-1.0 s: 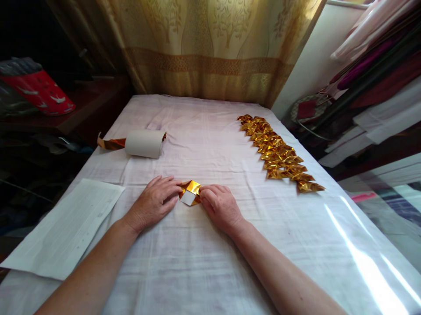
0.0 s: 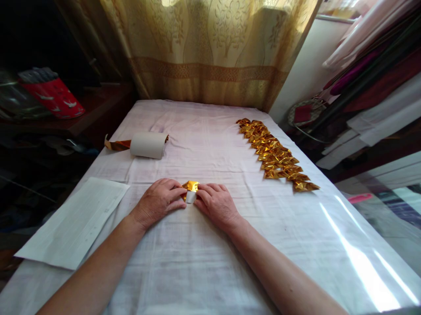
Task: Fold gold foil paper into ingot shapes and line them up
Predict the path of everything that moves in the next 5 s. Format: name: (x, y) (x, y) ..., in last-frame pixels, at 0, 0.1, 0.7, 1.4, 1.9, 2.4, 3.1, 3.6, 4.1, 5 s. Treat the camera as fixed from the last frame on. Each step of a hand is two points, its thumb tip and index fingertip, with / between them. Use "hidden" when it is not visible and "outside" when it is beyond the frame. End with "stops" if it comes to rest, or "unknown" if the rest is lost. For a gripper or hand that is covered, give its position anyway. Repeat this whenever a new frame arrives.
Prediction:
left hand: (186, 202)/(187, 193) (186, 202)/(188, 193) (188, 203)/(189, 193) (189, 200)/(188, 195) (187, 197)/(188, 193) (185, 193)/(187, 191) (185, 188)/(185, 189) (184, 187)/(184, 186) (183, 186)/(183, 187) (187, 200)/(191, 183)
right hand: (195, 200)/(195, 193) (194, 199)/(195, 193) (198, 195)/(198, 196) (195, 197)/(197, 196) (197, 189)/(196, 194) (201, 195)/(198, 195) (203, 188)/(201, 189) (204, 187)/(202, 187) (190, 201)/(190, 184) (196, 201)/(197, 183)

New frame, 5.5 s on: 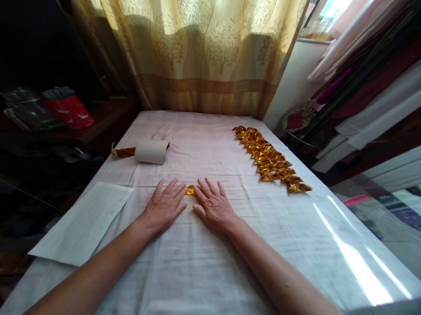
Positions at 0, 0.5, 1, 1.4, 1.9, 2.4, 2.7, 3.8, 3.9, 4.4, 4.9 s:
gold foil paper ingot: (190, 191) (193, 191) (194, 188) (194, 179) (191, 164) (191, 166) (191, 165) (190, 168) (190, 168) (189, 169) (192, 167)
left hand: (185, 203)/(190, 189) (184, 197)/(188, 189) (186, 191)/(186, 191) (187, 178)/(187, 181) (183, 167)/(185, 163) (181, 170)/(185, 165) (180, 168)/(184, 165) (181, 168)/(183, 169) stops
right hand: (192, 205)/(192, 187) (202, 210)/(201, 192) (203, 192)/(199, 188) (203, 178)/(198, 181) (199, 166)/(196, 164) (201, 167)/(196, 164) (201, 167)/(196, 164) (199, 166)/(195, 169) (199, 166)/(195, 170) (197, 168)/(194, 171) (200, 167)/(198, 166)

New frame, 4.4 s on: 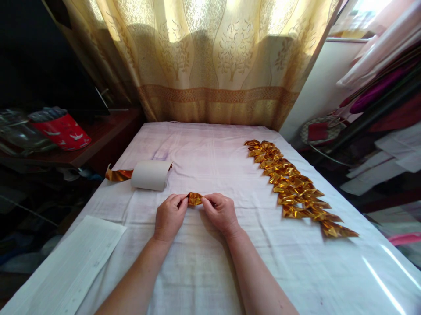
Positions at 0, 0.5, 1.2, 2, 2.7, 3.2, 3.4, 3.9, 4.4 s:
gold foil paper ingot: (194, 199) (198, 197) (260, 208) (303, 225) stops
gold foil sheet with white backing: hidden hidden hidden hidden hidden (150, 174) (152, 173) (154, 172) (160, 173)
left hand: (184, 199)/(187, 198) (188, 199)/(189, 199) (190, 198)/(191, 201) (189, 198)/(190, 200) (187, 197)/(190, 199) (156, 180)/(135, 168) (158, 180)/(141, 168) (159, 181)/(148, 170) (159, 182)/(154, 171)
right hand: (203, 198)/(200, 202) (208, 197)/(204, 194) (274, 208)/(270, 206) (324, 229)/(319, 222) (225, 205)/(219, 203) (225, 200)/(219, 198) (225, 200)/(219, 198) (225, 200)/(219, 198) (239, 194)/(232, 190)

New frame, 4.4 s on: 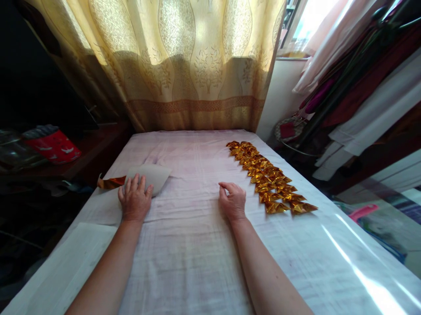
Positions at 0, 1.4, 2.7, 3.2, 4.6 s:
gold foil sheet with white backing: (151, 178) (151, 177) (166, 181) (193, 201) (207, 226)
left hand: (149, 185)/(144, 176) (150, 185)/(144, 177) (156, 188)/(159, 183) (179, 207)/(184, 195) (194, 223)/(196, 220)
right hand: (222, 188)/(217, 185) (223, 166)/(219, 166) (205, 201)/(201, 191) (210, 204)/(211, 189) (218, 222)/(215, 217)

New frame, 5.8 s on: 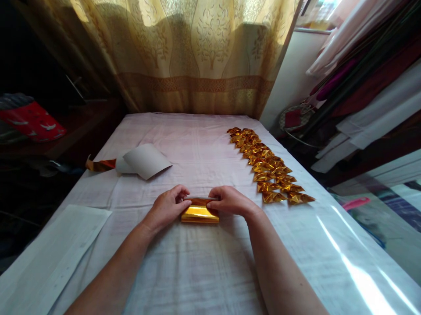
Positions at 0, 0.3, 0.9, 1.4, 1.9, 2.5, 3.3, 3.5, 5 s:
left hand: (189, 202)/(188, 197) (189, 201)/(189, 200) (188, 201)/(189, 202) (188, 201)/(189, 202) (190, 202)/(189, 202) (195, 208)/(190, 204) (194, 214)/(191, 202) (194, 214)/(191, 202) (181, 215)/(185, 203)
right hand: (211, 206)/(212, 208) (213, 202)/(211, 206) (213, 199)/(209, 204) (212, 198)/(209, 201) (211, 198)/(206, 203) (201, 204)/(205, 202) (212, 213)/(202, 203) (214, 212)/(201, 203) (210, 239)/(206, 212)

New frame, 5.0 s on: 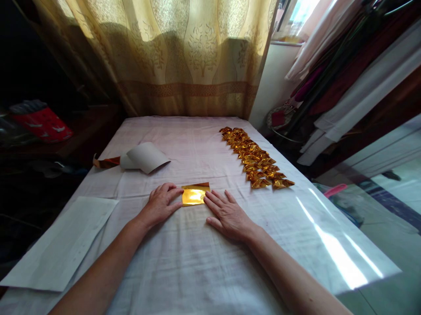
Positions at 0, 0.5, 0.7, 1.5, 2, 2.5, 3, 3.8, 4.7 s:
left hand: (180, 202)/(184, 192) (192, 210)/(196, 206) (190, 210)/(195, 205) (189, 202)/(190, 203) (186, 202)/(185, 203) (185, 199)/(185, 201) (185, 200)/(189, 198) (203, 222)/(204, 204) (205, 223)/(203, 205)
right hand: (206, 220)/(202, 198) (203, 211)/(201, 198) (196, 217)/(191, 200) (202, 200)/(201, 201) (206, 198)/(203, 200) (207, 193)/(209, 198) (207, 193)/(210, 198) (207, 193)/(211, 198) (202, 197)/(206, 193)

